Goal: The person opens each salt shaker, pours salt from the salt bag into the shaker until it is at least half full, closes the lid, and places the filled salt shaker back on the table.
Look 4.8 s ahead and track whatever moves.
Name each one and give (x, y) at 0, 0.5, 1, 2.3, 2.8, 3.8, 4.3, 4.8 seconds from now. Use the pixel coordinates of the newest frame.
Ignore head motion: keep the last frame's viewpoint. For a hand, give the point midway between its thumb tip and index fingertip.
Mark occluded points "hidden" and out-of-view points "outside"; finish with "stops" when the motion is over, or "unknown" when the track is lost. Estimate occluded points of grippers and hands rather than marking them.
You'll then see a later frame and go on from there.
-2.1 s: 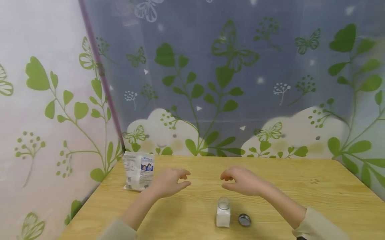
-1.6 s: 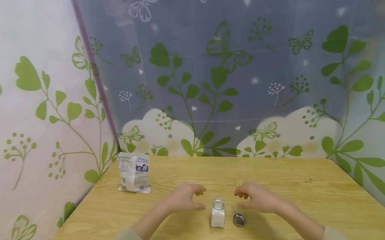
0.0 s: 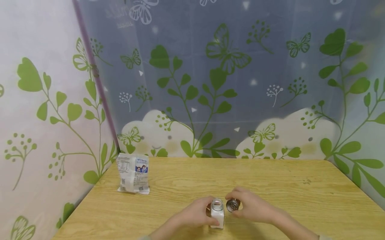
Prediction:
round metal shaker lid: (233, 205) (228, 201) (221, 198) (218, 201) stops
right hand: (226, 202) (222, 198) (217, 196) (212, 201) stops

